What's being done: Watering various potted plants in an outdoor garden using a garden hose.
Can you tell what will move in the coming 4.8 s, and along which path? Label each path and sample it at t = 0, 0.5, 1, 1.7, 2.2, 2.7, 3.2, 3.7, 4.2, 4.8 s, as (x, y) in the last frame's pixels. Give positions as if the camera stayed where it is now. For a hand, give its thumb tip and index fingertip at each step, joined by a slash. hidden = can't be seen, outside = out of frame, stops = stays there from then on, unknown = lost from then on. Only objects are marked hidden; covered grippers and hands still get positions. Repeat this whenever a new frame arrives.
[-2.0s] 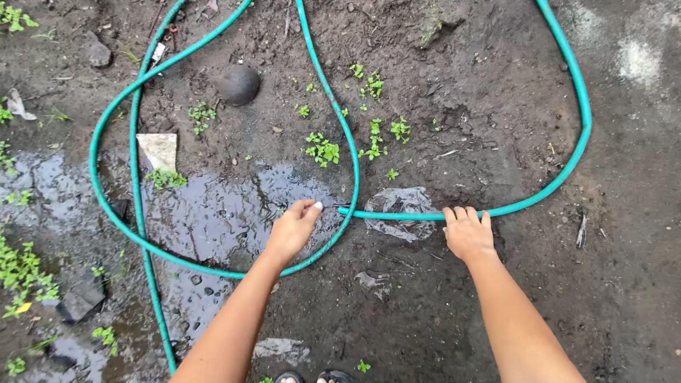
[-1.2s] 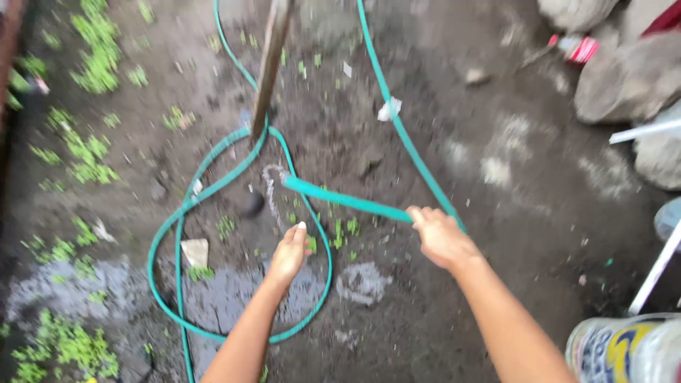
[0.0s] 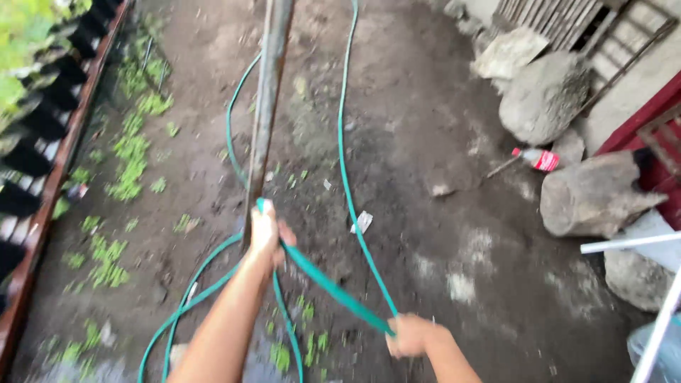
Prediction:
green garden hose: (335, 290) (342, 233) (385, 170) (392, 150) (371, 162) (341, 133) (331, 73) (265, 38) outside outside
left hand: (268, 201)/(270, 212) (286, 148)/(285, 148) (291, 132)/(293, 137) (259, 160)/(261, 160) (232, 185)/(234, 187) (185, 176)/(194, 174) (188, 107)/(198, 106) (129, 62)/(141, 64) (86, 23)/(92, 23) outside
right hand: (392, 341)/(395, 341) (394, 299)/(395, 288) (474, 181)/(471, 171) (463, 79)/(464, 71) (414, 79)/(415, 70) (360, 35)/(361, 23) outside outside outside outside

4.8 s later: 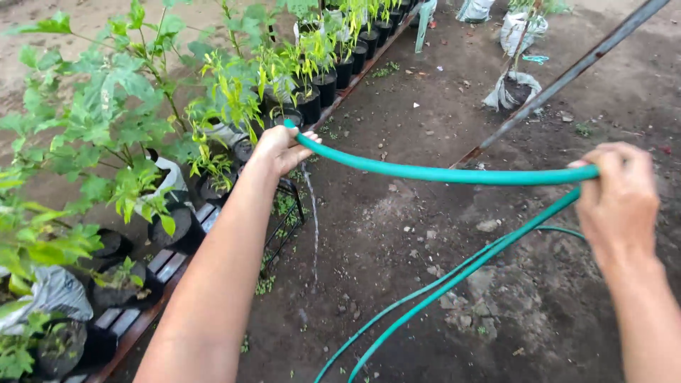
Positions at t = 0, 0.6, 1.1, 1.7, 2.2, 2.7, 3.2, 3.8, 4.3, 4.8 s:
green garden hose: (436, 174) (324, 144) (277, 146) (282, 142) (331, 63) (340, 48) (351, 38) outside outside outside
left hand: (294, 129)/(300, 129) (243, 84)/(248, 87) (236, 76)/(240, 73) (269, 78)/(273, 78) (327, 8)/(333, 20) outside (378, 1)/(380, 2) outside outside outside
right hand: (588, 167)/(591, 171) (389, 173)/(392, 164) (313, 197)/(322, 198) (285, 202)/(288, 202) (326, 105)/(326, 108) (329, 71)/(329, 76) (341, 51)/(340, 55) (374, 19)/(374, 23) outside outside/(446, 1)

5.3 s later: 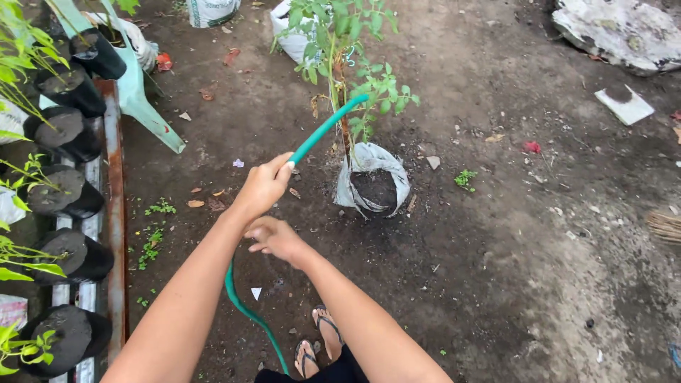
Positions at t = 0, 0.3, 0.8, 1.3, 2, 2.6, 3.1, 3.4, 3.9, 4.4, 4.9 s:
green garden hose: (306, 148) (330, 155) (350, 139) (357, 136) (354, 135) (350, 135) (351, 135) (350, 136) (344, 140) (326, 152) (261, 131)
left hand: (290, 165)/(291, 154) (313, 171)/(315, 161) (329, 162)/(332, 151) (338, 159)/(342, 148) (334, 155)/(337, 145) (330, 156)/(334, 146) (330, 157)/(333, 147) (330, 158)/(332, 148) (321, 161)/(326, 153) (301, 169)/(308, 162) (239, 152)/(247, 147)
right hand: (250, 238)/(245, 235) (335, 167)/(317, 165) (339, 147)/(333, 145) (347, 144)/(342, 142) (344, 142)/(338, 140) (340, 142)/(333, 141) (339, 143)/(333, 143) (338, 146)/(332, 146) (329, 149)/(324, 151) (311, 158)/(305, 161) (249, 139)/(247, 147)

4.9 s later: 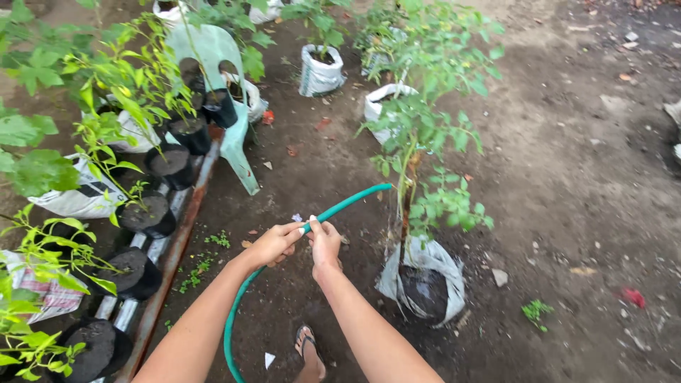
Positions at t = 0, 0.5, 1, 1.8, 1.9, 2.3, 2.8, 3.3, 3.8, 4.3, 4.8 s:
green garden hose: (328, 214) (240, 149) (229, 81) (306, 23) (312, 23) (326, 26) (331, 29) (335, 37) (336, 39) (350, 21) outside
left hand: (300, 232)/(310, 226) (229, 163)/(231, 162) (222, 88)/(222, 87) (293, 14)/(296, 15) (299, 16)/(302, 18) (313, 15)/(315, 18) (318, 14)/(322, 17) (322, 21)/(325, 26) (323, 25)/(326, 30) (336, 1)/(340, 6) outside
right hand: (314, 218)/(310, 223) (228, 200)/(224, 194) (192, 224)/(202, 211) (231, 111)/(235, 114) (236, 106)/(241, 110) (252, 91)/(256, 100) (259, 83)/(263, 90) (265, 85)/(269, 92) (265, 80)/(270, 88) (268, 61)/(271, 61) (269, 37)/(271, 35)

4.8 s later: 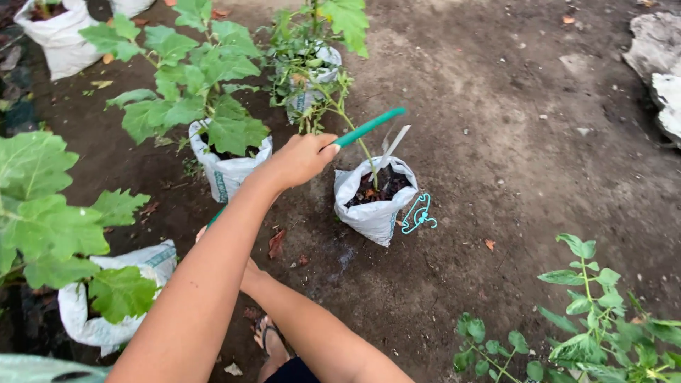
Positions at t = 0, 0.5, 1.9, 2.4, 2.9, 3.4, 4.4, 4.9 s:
green garden hose: (353, 135) (366, 149) (374, 168) (377, 175) (333, 198) (361, 179) (356, 183) (324, 150)
left hand: (336, 149)/(338, 143) (348, 162)/(348, 157) (348, 184)/(348, 176) (347, 194)/(336, 194) (309, 206)/(294, 222) (313, 202)/(300, 219) (304, 205)/(293, 220) (274, 186)/(268, 201)
right hand: (198, 253)/(200, 241) (238, 239)/(241, 215) (362, 178)/(355, 171) (365, 184)/(358, 179) (369, 183)/(362, 180) (355, 188)/(345, 178) (341, 190)/(329, 189) (311, 159)/(300, 160)

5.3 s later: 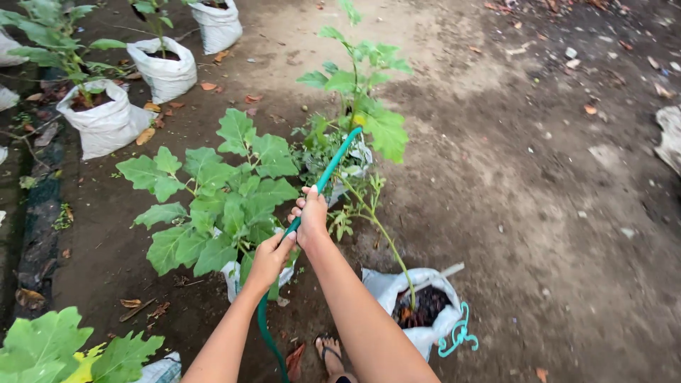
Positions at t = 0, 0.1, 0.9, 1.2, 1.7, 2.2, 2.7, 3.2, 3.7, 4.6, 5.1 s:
green garden hose: (326, 177) (325, 172) (321, 159) (317, 162) (316, 161) (318, 156) (319, 159) (321, 159) (321, 158) (309, 162) (255, 202)
left hand: (291, 236)/(292, 250) (291, 232)/(291, 247) (298, 213)/(301, 228) (298, 213)/(302, 227) (301, 216)/(305, 229) (303, 209)/(305, 221) (304, 212)/(305, 224) (306, 211)/(307, 224) (307, 211)/(310, 222) (294, 215)/(294, 222) (258, 268)/(257, 281)
right hand: (315, 187)/(304, 190) (313, 183)/(302, 187) (311, 170)/(303, 175) (310, 169)/(302, 176) (309, 171)/(301, 176) (312, 165)/(304, 169) (313, 167)/(306, 171) (314, 168)/(307, 172) (315, 167)/(308, 172) (302, 174)/(294, 180) (250, 217)/(242, 226)

